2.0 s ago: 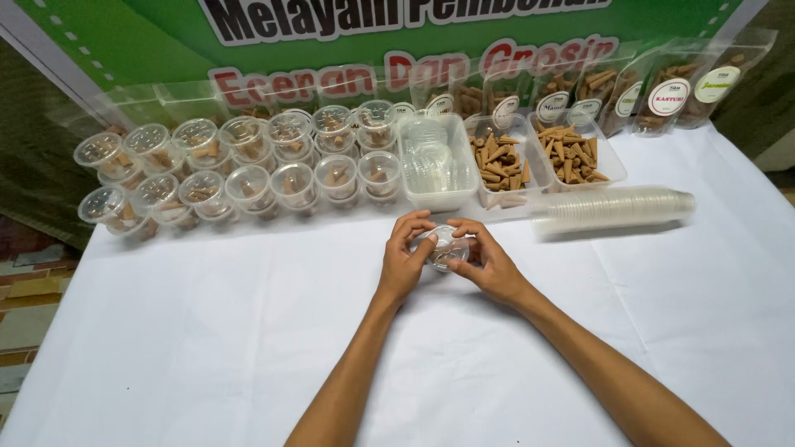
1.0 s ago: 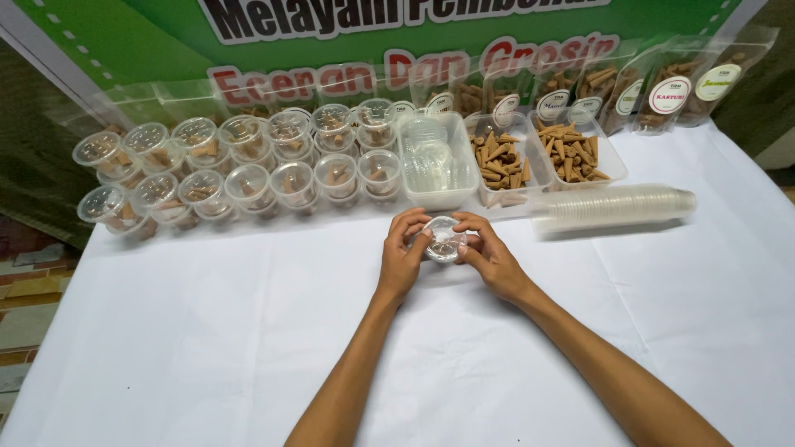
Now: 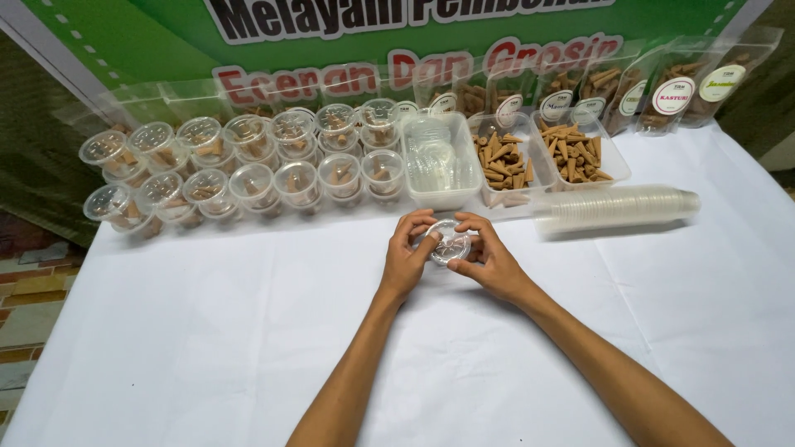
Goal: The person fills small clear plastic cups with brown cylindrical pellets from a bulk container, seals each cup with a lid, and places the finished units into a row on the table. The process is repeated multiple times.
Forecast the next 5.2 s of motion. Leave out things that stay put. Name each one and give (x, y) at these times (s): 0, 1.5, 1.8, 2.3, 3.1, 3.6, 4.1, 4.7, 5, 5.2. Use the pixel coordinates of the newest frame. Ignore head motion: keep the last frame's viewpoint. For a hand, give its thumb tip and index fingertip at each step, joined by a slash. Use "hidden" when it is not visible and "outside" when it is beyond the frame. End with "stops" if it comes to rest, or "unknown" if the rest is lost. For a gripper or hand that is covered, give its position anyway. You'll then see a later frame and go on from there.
clear plastic cup with brown cones: (447, 247) (128, 213) (76, 194) stops
left hand: (438, 234)/(435, 224) (108, 223)/(86, 199) (61, 204)/(28, 185) (69, 202)/(45, 188) (232, 242)/(233, 235) (454, 243)/(459, 238) (537, 219)/(540, 209) (552, 231)/(555, 228) (545, 229)/(547, 231) (535, 235)/(534, 233)
right hand: (447, 263)/(456, 231) (126, 232)/(106, 188) (81, 209)/(49, 174) (85, 210)/(56, 177) (233, 265)/(221, 242) (463, 260)/(455, 240) (543, 248)/(546, 212) (546, 254)/(556, 207) (543, 251)/(557, 206) (542, 248)/(556, 203)

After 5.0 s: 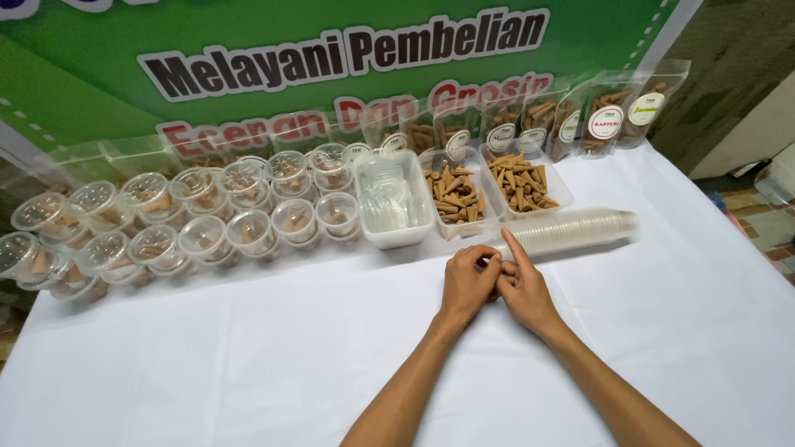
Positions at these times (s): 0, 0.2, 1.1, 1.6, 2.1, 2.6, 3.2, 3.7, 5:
small clear plastic cup: hidden (491, 250) (474, 253) (462, 259) (454, 256) stops
left hand: (497, 255)/(499, 256) (488, 261)/(488, 259) (484, 263)/(464, 265) (471, 273)/(452, 246) (466, 268)/(443, 236) (464, 267)/(441, 229) (465, 267)/(441, 229) (466, 268)/(442, 235) (466, 270)/(444, 235)
right hand: (498, 275)/(507, 231) (497, 272)/(506, 228) (494, 274)/(503, 229) (496, 258)/(485, 239) (440, 197)/(444, 197) (442, 201)/(447, 209) (447, 199)/(448, 201) (465, 247)/(471, 248) (458, 228)/(464, 230)

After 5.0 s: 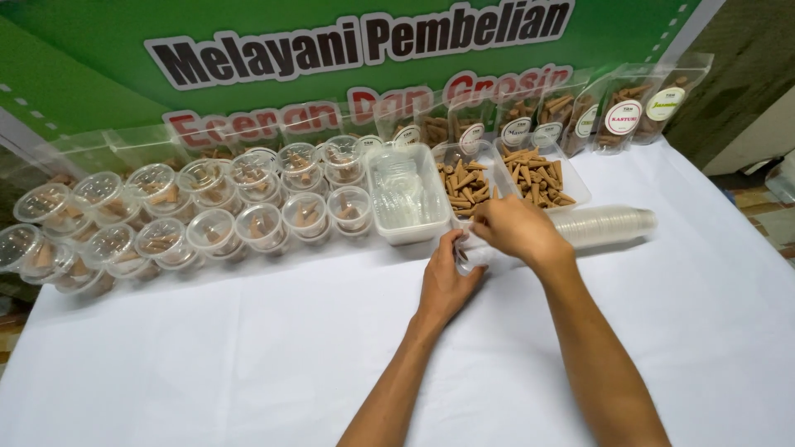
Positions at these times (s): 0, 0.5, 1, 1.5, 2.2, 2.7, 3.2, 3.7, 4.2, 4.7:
right hand: (477, 226)/(482, 227) (490, 198)/(485, 191) (486, 203)/(474, 198) (490, 201)/(477, 193) (479, 239)/(471, 234) (474, 251)/(475, 248) (475, 252)/(474, 248) (474, 254)/(472, 248) (514, 196)/(505, 191) (452, 182)/(456, 165)

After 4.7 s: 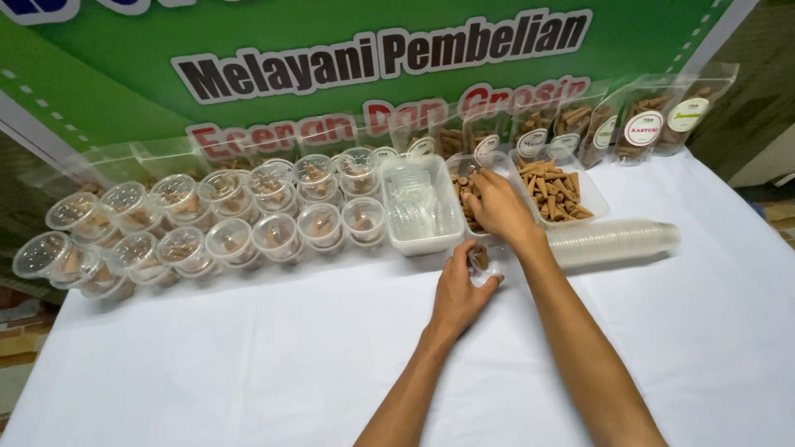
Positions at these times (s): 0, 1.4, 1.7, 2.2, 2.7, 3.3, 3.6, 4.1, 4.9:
right hand: (467, 195)/(471, 177) (492, 273)/(487, 267) (494, 271)/(489, 268) (493, 271)/(489, 269) (491, 271)/(489, 264) (507, 208)/(499, 201) (481, 208)/(473, 198) (483, 216)/(477, 210) (498, 255)/(491, 251)

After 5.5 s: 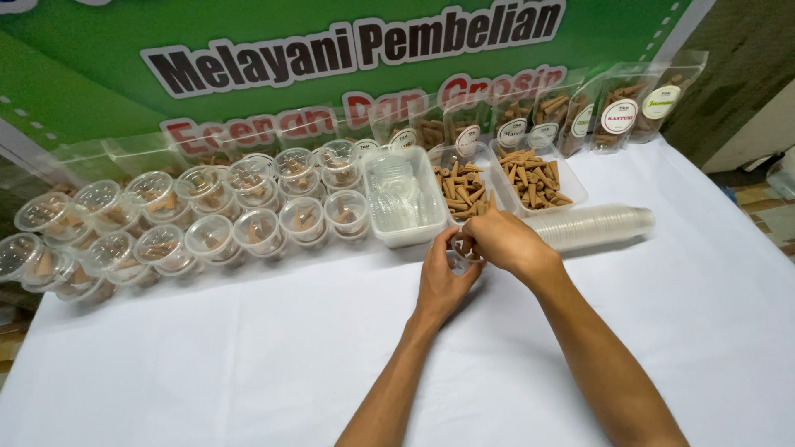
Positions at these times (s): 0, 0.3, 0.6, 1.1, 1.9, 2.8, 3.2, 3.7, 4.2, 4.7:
small clear plastic cup: (465, 251) (463, 250) (463, 250) (462, 255) (460, 263) (403, 265) stops
clear round plastic lid: hidden hidden hidden hidden (441, 219) (436, 276) (423, 289) stops
left hand: (485, 260)/(458, 229) (483, 261)/(457, 230) (483, 262)/(457, 230) (483, 261)/(462, 238) (486, 266)/(459, 237) (396, 285)/(385, 251) (420, 281)/(413, 266) (408, 275)/(407, 268) (413, 280)/(412, 273) (421, 285)/(416, 272)
right hand: (481, 250)/(472, 255) (482, 253)/(472, 255) (481, 253)/(470, 253) (422, 225)/(420, 213) (440, 218)/(427, 203) (448, 260)/(439, 252) (431, 271)/(424, 258) stops

